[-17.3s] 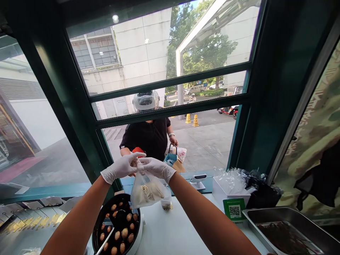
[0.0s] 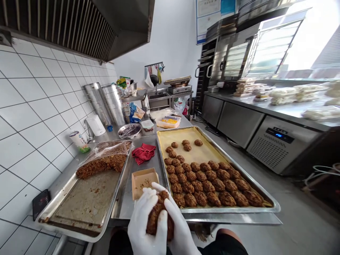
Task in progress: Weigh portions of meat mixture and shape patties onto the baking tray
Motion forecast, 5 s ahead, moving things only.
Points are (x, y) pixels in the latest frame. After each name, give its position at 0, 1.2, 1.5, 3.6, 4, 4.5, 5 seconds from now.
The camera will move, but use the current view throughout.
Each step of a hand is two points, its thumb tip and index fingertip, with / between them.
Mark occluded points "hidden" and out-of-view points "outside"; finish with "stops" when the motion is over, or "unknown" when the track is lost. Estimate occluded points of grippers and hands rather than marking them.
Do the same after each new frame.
large lump of meat mixture: (159, 215) (167, 213) (176, 220) (180, 203) (176, 215) (185, 204) (186, 212)
left hand: (163, 217)/(157, 199) (171, 217)/(165, 199) (178, 221)/(181, 204) (183, 235)/(189, 216) (144, 190)/(156, 174) (166, 225)/(167, 194) (132, 204)/(149, 179)
right hand: (165, 201)/(157, 190) (172, 199)/(165, 192) (172, 187)/(167, 192) (188, 197)/(177, 192) (179, 195)/(169, 190) (196, 192)/(187, 184) (197, 197)/(186, 186)

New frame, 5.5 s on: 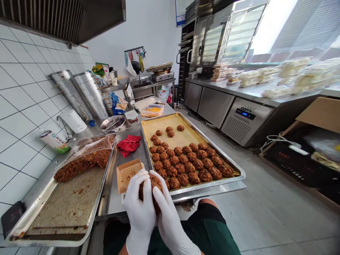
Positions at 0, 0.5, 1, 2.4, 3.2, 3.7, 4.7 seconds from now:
large lump of meat mixture: (151, 191) (156, 200) (165, 232) (167, 222) (161, 217) (162, 223) (164, 221)
left hand: (149, 187)/(152, 177) (147, 195)/(149, 183) (164, 225)/(166, 220) (123, 201)/(127, 189) (123, 194)/(119, 185) (119, 180)/(118, 173) (134, 202)/(135, 200)
right hand: (156, 183)/(153, 173) (161, 177)/(152, 177) (164, 197)/(159, 206) (171, 204)/(161, 207) (167, 202)/(156, 204) (168, 207)/(158, 209) (170, 206)/(159, 209)

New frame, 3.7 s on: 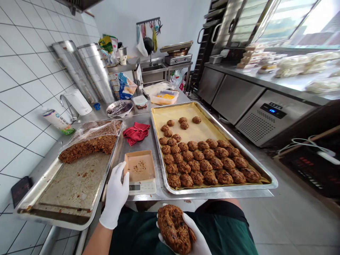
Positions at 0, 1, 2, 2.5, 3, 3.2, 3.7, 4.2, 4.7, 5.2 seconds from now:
large lump of meat mixture: (175, 228) (175, 224) (170, 229) (173, 231) (175, 236) (173, 228) (169, 229) (172, 239) (171, 234) (185, 238)
left hand: (126, 173)/(125, 164) (141, 198)/(143, 196) (173, 224)/(168, 204) (173, 220)/(171, 213) (173, 223)/(172, 227) (163, 217)/(164, 207) (161, 216)/(159, 204) (160, 207)/(155, 219) (156, 211)/(155, 211) unknown

